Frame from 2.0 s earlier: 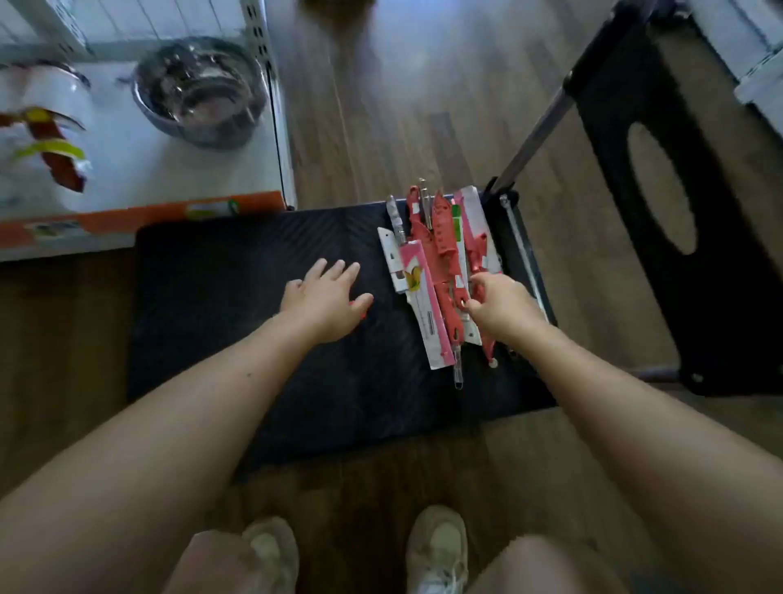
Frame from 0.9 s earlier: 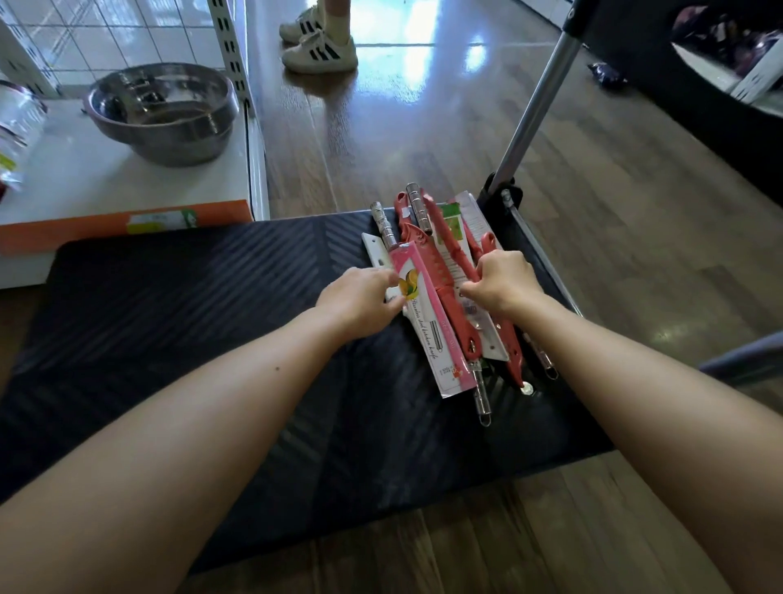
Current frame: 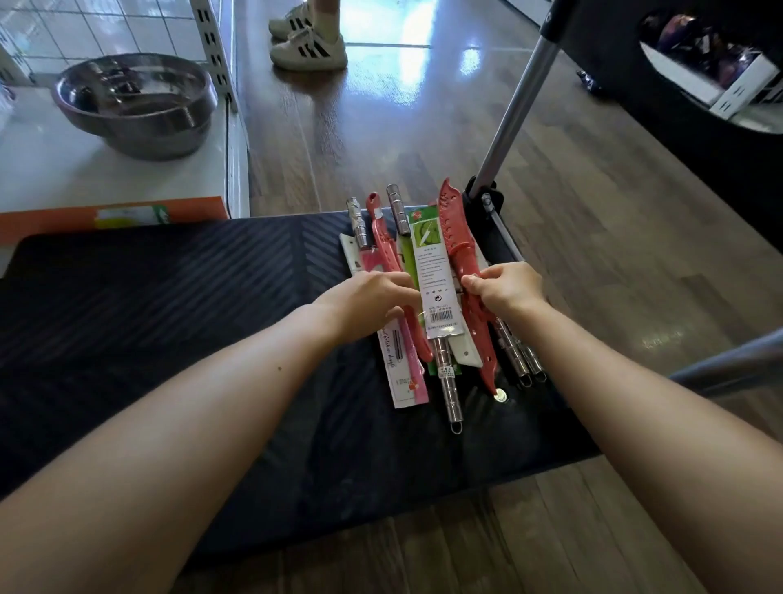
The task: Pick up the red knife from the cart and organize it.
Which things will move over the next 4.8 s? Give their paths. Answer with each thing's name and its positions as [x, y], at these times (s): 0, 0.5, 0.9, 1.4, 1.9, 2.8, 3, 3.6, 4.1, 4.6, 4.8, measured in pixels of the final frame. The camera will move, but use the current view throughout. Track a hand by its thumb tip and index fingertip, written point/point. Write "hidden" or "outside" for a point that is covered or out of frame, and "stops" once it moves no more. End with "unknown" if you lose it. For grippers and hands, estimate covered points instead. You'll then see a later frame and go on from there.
red sheathed knife: [403, 291] [397, 290] [399, 290] [362, 269] [188, 267] [9, 344] [3, 341] outside outside stops
red sheathed knife: [464, 255] [449, 265] [429, 271] [412, 253] [238, 251] [46, 332] [26, 332] [7, 349] [26, 337] stops
left hand: [410, 311]/[423, 306] [432, 312]/[382, 280] [417, 308]/[383, 297] [374, 306]/[371, 300] [196, 290]/[191, 292] [6, 374]/[10, 366] [3, 367]/[4, 357] outside [197, 299]/[203, 271] [365, 328]/[406, 292] [367, 339]/[422, 309]
right hand: [456, 272]/[464, 281] [441, 279]/[452, 289] [431, 290]/[445, 298] [406, 279]/[416, 288] [220, 280]/[251, 293] [43, 363]/[69, 368] [21, 363]/[44, 372] [31, 371]/[36, 367] [246, 323]/[253, 324] [445, 292]/[450, 284] [437, 293]/[454, 276]

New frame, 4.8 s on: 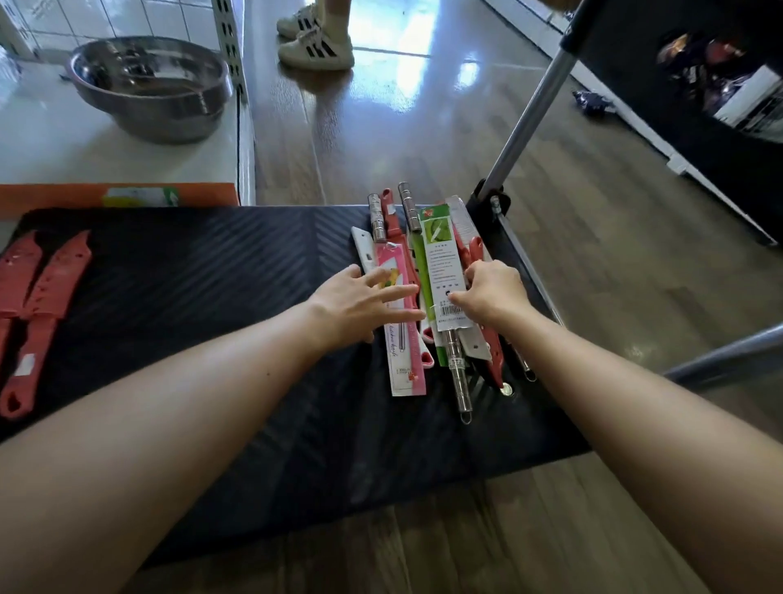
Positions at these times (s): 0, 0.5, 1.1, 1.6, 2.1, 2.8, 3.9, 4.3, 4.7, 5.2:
long knife in pink packaging: [398, 304] [400, 301] [382, 231] [303, 147] [95, 112] [120, 315] [164, 341] [161, 343] [159, 344] [169, 318]
long knife in green packaging: [449, 306] [446, 304] [441, 277] [362, 246] [270, 222] [246, 277] [276, 307] [273, 308] [265, 312] [273, 291]
left hand: [381, 328]/[436, 301] [384, 327]/[437, 320] [356, 225]/[378, 223] [275, 153]/[283, 171] [74, 44]/[118, 81] [127, 195]/[141, 213] [174, 260]/[171, 251] [187, 264]/[182, 250] [192, 272]/[190, 257] [262, 255]/[254, 221]
right hand: [449, 287]/[464, 272] [442, 291]/[456, 287] [443, 256]/[444, 262] [365, 226]/[364, 231] [278, 205]/[281, 213] [263, 252]/[265, 256] [288, 288]/[296, 294] [288, 288]/[295, 293] [280, 297]/[293, 297] [359, 274]/[375, 262]

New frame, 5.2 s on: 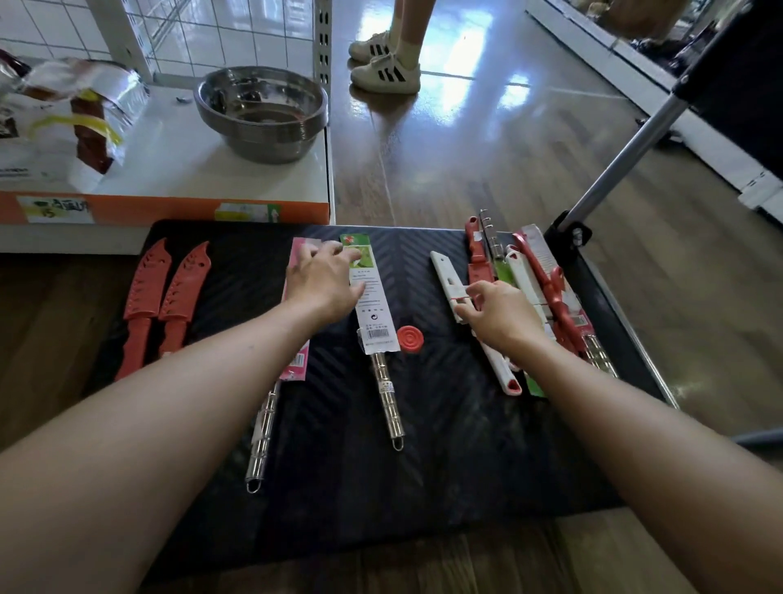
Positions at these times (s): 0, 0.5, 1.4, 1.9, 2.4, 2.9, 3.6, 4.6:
white sheathed knife: [469, 316] [469, 316] [469, 321] [443, 324] stops
red sheathed knife: [480, 263] [480, 263] [480, 263] [480, 263] [480, 263] [480, 263] [482, 279] [351, 250]
white sheathed knife: [529, 294] [529, 294] [529, 294] [529, 294] [529, 294] [529, 294] [552, 313] [448, 268]
left hand: [366, 276]/[358, 243] [468, 323]/[482, 286] [468, 320]/[487, 304] [445, 323]/[462, 306] [471, 270]/[475, 248] [503, 295]/[474, 265] [486, 290]/[477, 280] [358, 264]/[352, 254]
right hand: [454, 300]/[465, 288] [483, 324]/[496, 319] [477, 350]/[496, 349] [441, 353]/[459, 343] [536, 306]/[536, 295] [519, 316]/[547, 310] [532, 307]/[537, 312] [442, 271]/[445, 279]

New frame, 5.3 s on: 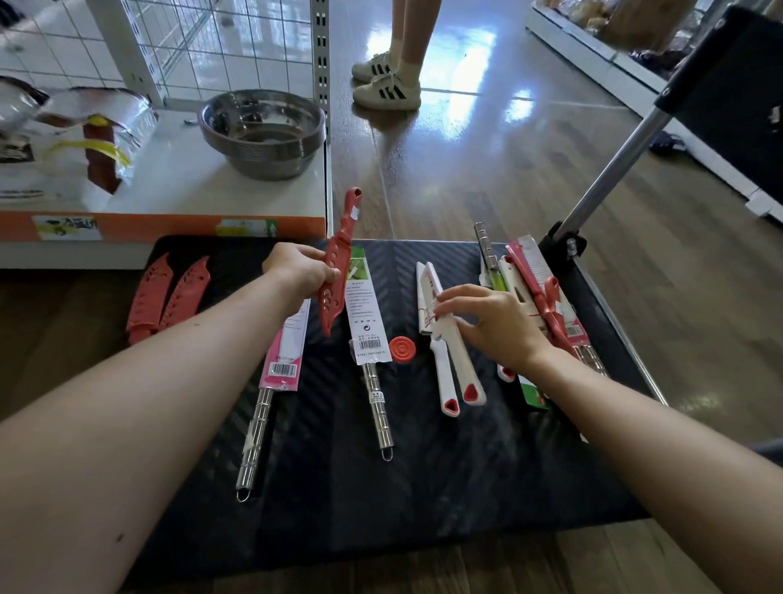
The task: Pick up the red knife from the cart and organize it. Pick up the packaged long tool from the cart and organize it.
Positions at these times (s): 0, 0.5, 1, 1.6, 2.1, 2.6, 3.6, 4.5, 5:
red sheathed knife: [339, 260] [345, 271] [348, 273] [274, 269] [175, 313] [119, 340] [132, 325] [152, 304] [152, 304]
white sheathed knife: [450, 331] [440, 346] stops
long knife in green packaging: [499, 284] [499, 284] [499, 284] [499, 284] [499, 284] [499, 284] [499, 284] [499, 284] [511, 318]
left hand: [340, 274]/[333, 262] [347, 285]/[340, 273] [345, 290]/[342, 278] [239, 277]/[251, 261] [139, 289]/[151, 290] [93, 327]/[108, 319] [134, 288]/[159, 244] [478, 306]/[482, 270] [516, 330]/[533, 316]
right hand: [447, 324]/[435, 315] [446, 340]/[430, 328] [443, 319]/[425, 307] [373, 324]/[363, 318] [281, 315]/[271, 298] [226, 316]/[221, 309] [245, 303]/[241, 287] [538, 317]/[539, 292] [544, 332]/[554, 331]

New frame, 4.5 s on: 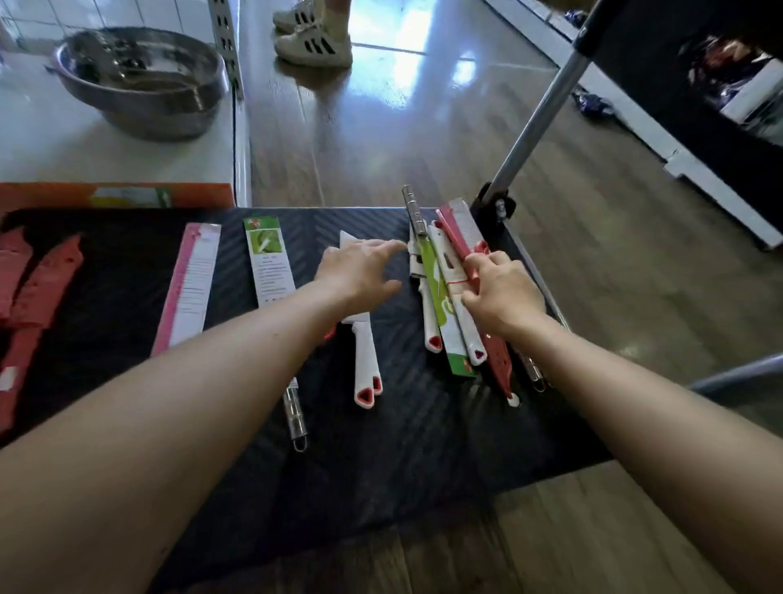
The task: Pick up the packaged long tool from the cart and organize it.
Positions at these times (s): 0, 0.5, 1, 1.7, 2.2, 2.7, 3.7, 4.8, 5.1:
long knife in green packaging: [436, 282] [441, 286] [443, 281] [384, 149] [317, 141] [258, 220] [262, 332] [260, 325] [260, 325]
red sheathed knife: [465, 257] [472, 269] [476, 271] [444, 233] [382, 187] [328, 182] [319, 238] [42, 285] [51, 290]
left hand: [402, 275]/[406, 236] [445, 298]/[462, 282] [438, 290]/[453, 285] [357, 132]/[374, 145] [279, 95]/[294, 103] [218, 134]/[237, 151] [259, 271]/[256, 271] outside outside
right hand: [465, 283]/[467, 256] [473, 298]/[484, 297] [480, 286]/[476, 301] [450, 256]/[438, 274] [387, 221]/[372, 237] [335, 219]/[324, 233] [327, 264]/[320, 272] [27, 318]/outside [28, 323]/[45, 351]

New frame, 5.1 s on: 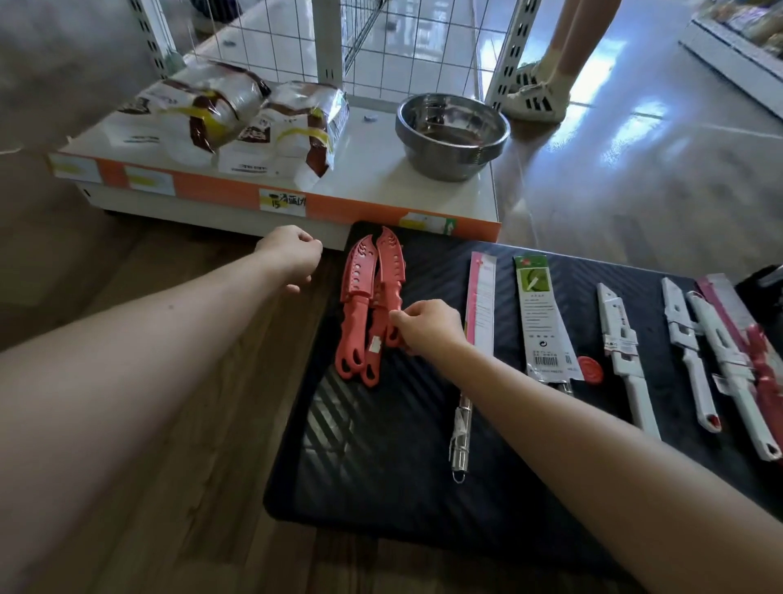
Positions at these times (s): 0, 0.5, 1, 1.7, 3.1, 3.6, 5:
white sheathed knife: [689, 352] [689, 352] [689, 352] [689, 352] [632, 315] [614, 332] [596, 337]
white sheathed knife: [734, 372] [734, 372] [734, 372] [734, 372] [712, 350] [657, 339] [636, 350]
left hand: [317, 240]/[316, 239] [351, 244]/[344, 244] [497, 269]/[478, 268] [717, 360]/[667, 351] [639, 345]/[628, 346] [617, 362]/[609, 361] [619, 364]/[598, 356]
right hand: [396, 308]/[392, 330] [399, 300]/[393, 293] [523, 319]/[520, 295] [763, 394]/[757, 394] [723, 365]/[710, 381] [669, 356]/[651, 368] [646, 362]/[642, 373]

